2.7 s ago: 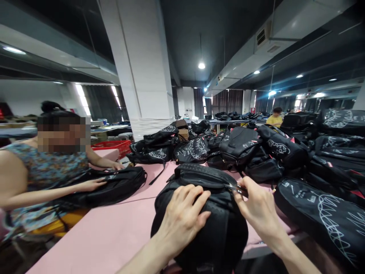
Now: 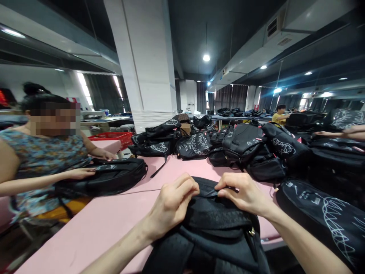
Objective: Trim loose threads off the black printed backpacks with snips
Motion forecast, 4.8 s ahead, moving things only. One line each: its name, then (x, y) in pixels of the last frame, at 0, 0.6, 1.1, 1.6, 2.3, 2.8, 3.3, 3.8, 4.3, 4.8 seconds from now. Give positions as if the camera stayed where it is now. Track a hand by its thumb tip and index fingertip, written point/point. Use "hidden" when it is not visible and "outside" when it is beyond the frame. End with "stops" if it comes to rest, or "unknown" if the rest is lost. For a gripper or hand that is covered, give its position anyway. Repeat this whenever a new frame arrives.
black printed backpack: (208, 232) (221, 228) (221, 236) (221, 234) (220, 231) (209, 226) (214, 225) (210, 225) (211, 222) (209, 230)
thread snips: (216, 193) (238, 189) (239, 194) (239, 190) (239, 189) (239, 191) (235, 181) (228, 171) (227, 162) (224, 163)
left hand: (193, 187)/(195, 198) (200, 214)/(206, 194) (217, 200)/(212, 215) (219, 197)/(217, 205) (221, 197)/(218, 203) (204, 171)/(207, 167) (188, 231)/(197, 213) (205, 213)/(209, 185) (205, 224)/(209, 211) unknown
right hand: (218, 192)/(216, 193) (227, 196)/(225, 193) (230, 197)/(231, 201) (230, 190)/(234, 200) (229, 190)/(230, 197) (229, 189)/(230, 197) (229, 179)/(234, 188) (220, 185)/(213, 175) (221, 169)/(222, 172) (218, 168)/(225, 176)

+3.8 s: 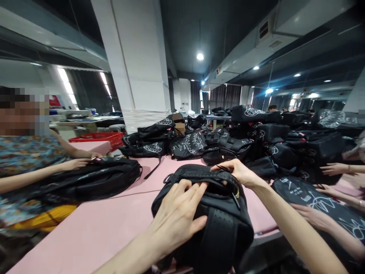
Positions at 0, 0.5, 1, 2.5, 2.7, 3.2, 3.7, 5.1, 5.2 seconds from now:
black printed backpack: (208, 221) (208, 218) (207, 226) (202, 249) outside outside outside stops
thread snips: (224, 168) (223, 160) (220, 161) (310, 225) (245, 186) (210, 234) (208, 234) outside (196, 261)
left hand: (203, 210)/(207, 182) (203, 220)/(206, 208) unknown
right hand: (217, 182)/(210, 172) (217, 167)/(218, 170) (214, 166)/(221, 174) (268, 223)/(256, 214) (228, 192)/(232, 197) (204, 240)/(212, 245) (203, 237)/(201, 232) outside (189, 272)/(188, 259)

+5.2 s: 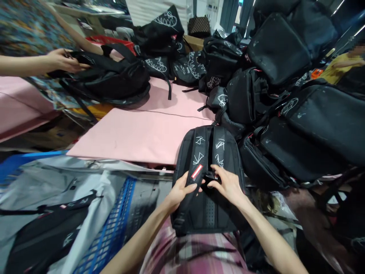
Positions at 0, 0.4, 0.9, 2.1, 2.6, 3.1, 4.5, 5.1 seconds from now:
black printed backpack: (208, 181) (205, 185) (201, 183) (205, 179) (203, 182) (184, 184) (192, 155) (194, 156)
thread snips: (216, 176) (200, 162) (193, 164) (249, 162) (230, 171) (230, 153) (220, 138) (219, 139)
left hand: (199, 185)/(199, 174) (184, 181)/(188, 174) (183, 181)/(187, 175) (179, 186)/(180, 176) (184, 195)/(183, 185) unknown
right hand: (209, 180)/(209, 173) (199, 164)/(197, 160) (193, 167)/(192, 164) (246, 164)/(243, 156) (221, 171)/(220, 166) (218, 154)/(220, 155) (223, 140)/(223, 140) (222, 139)/(221, 139)

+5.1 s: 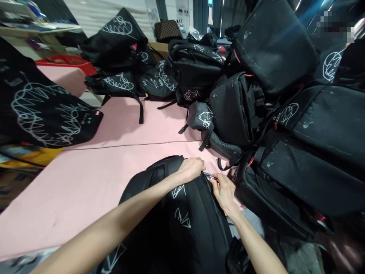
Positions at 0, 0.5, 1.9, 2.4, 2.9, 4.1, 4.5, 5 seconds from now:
black printed backpack: (174, 225) (175, 224) (156, 230) (148, 238) (147, 237) (143, 245) (138, 252) (169, 222)
thread snips: (209, 177) (210, 177) (171, 172) (148, 171) (145, 172) (135, 181) (154, 168) (189, 151)
left hand: (204, 168)/(202, 169) (204, 166)/(202, 164) (131, 177)/(134, 180) unknown
right hand: (212, 178)/(212, 176) (213, 179)/(212, 177) (174, 175)/(175, 170) (145, 172)/(146, 168) (147, 173)/(150, 169) (133, 182)/(133, 180) (149, 173)/(153, 167) (194, 148)/(192, 152)

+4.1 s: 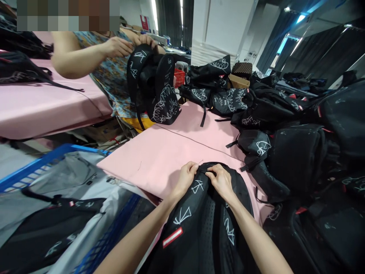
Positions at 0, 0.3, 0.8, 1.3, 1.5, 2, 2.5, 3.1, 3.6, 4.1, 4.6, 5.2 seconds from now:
black printed backpack: (205, 225) (205, 227) (215, 219) (223, 220) (226, 221) (229, 248) (222, 248) (215, 246) (215, 257) (220, 258) (224, 262) (214, 256)
thread snips: (208, 172) (228, 170) (247, 169) (266, 190) (276, 202) (278, 208) (281, 214) hidden hidden (277, 235) (282, 239) (225, 238)
left hand: (198, 166)/(196, 172) (181, 164)/(183, 159) (230, 154)/(232, 153) (249, 166)/(241, 166) (249, 167)/(241, 167) (228, 200)/(228, 177) (179, 195)/(185, 178) (183, 167)/(192, 172) (185, 167)/(188, 171) (262, 238)/(252, 242) (262, 239)/(249, 245) (217, 193)/(218, 189)
right hand: (208, 172)/(206, 171) (225, 172)/(226, 169) (252, 169)/(250, 172) (264, 186)/(257, 191) (273, 204)/(261, 203) unknown

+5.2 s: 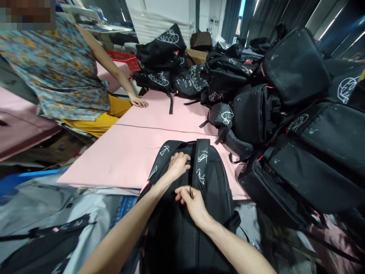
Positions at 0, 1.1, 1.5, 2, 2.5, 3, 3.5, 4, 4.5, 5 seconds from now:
black printed backpack: (188, 209) (194, 224) (195, 223) (198, 219) (195, 218) (193, 218) (195, 225) (191, 257) (181, 215) (189, 213)
thread snips: (191, 193) (214, 203) (219, 209) (222, 191) (208, 172) (206, 172) (219, 201) (225, 208) (255, 273) outside
left hand: (189, 166)/(190, 162) (197, 174)/(193, 175) (198, 185)/(200, 185) (202, 177)/(202, 179) (194, 178)/(198, 179) (195, 173)/(197, 172) unknown
right hand: (188, 187)/(181, 189) (219, 192)/(208, 193) (222, 195)/(210, 192) (221, 182)/(211, 180) (207, 174)/(207, 172) (208, 173)/(208, 171) (223, 202)/(222, 199) (228, 210)/(225, 202) (244, 269)/outside outside/(233, 271)

